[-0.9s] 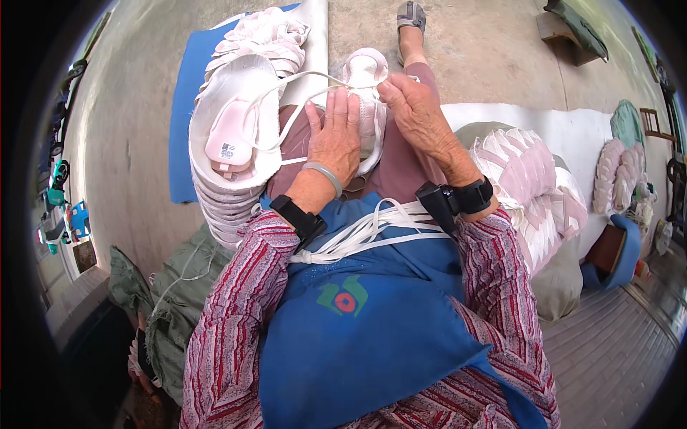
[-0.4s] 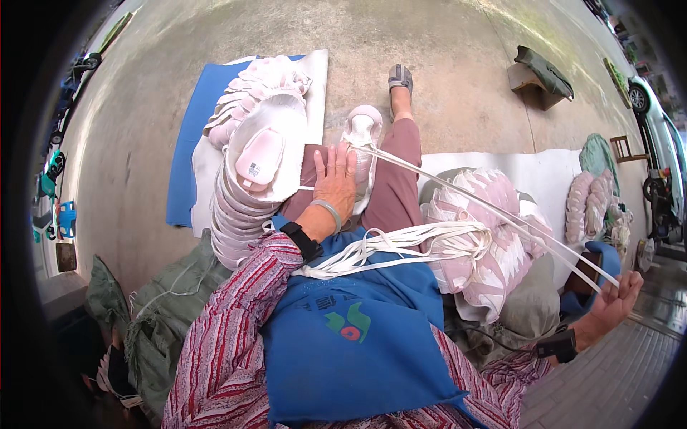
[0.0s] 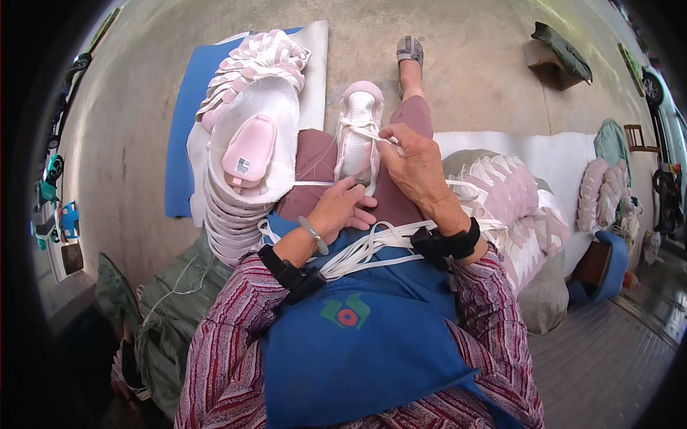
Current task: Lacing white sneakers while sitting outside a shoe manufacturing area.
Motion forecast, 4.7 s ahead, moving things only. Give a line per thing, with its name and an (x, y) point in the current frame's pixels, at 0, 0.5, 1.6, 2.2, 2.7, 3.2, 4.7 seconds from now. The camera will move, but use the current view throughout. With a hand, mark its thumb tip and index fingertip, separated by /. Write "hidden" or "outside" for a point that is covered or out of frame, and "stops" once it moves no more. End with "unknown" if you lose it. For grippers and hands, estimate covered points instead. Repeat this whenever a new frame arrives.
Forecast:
white flat shoelace: (372, 134) (394, 145) (370, 143) (353, 169) (352, 177) (334, 177) (333, 172)
left hand: (359, 185)/(362, 188) (349, 169)/(364, 169) (343, 165)/(358, 159) (351, 178)/(362, 211) (344, 175)/(359, 190) (318, 174)/(317, 201) (327, 170)/(332, 176)
right hand: (383, 146)/(388, 137) (367, 163)/(372, 159) (382, 152)/(385, 153) (373, 190)/(374, 185) (375, 133)/(376, 127) (379, 132)/(380, 126) (370, 160)/(376, 143)

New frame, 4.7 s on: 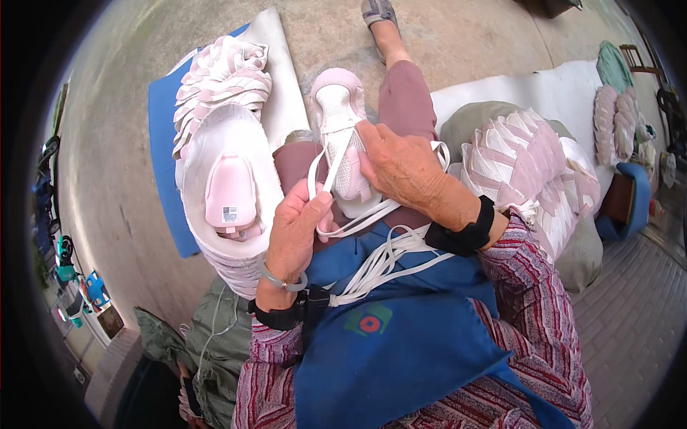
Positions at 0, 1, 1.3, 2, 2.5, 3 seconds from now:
white flat shoelace: (327, 188) (303, 187) (326, 205) (383, 178) (381, 148) (382, 142)
left hand: (319, 193)/(327, 195) (264, 188)/(283, 193) (235, 170)/(254, 169) (421, 257)/(422, 266) (372, 194)/(348, 174) (367, 207)/(339, 164)
right hand: (366, 158)/(368, 136) (378, 141)/(374, 124) (464, 165)/(447, 182) (378, 171)/(370, 169) (392, 162)/(392, 155) (395, 168)/(399, 172)

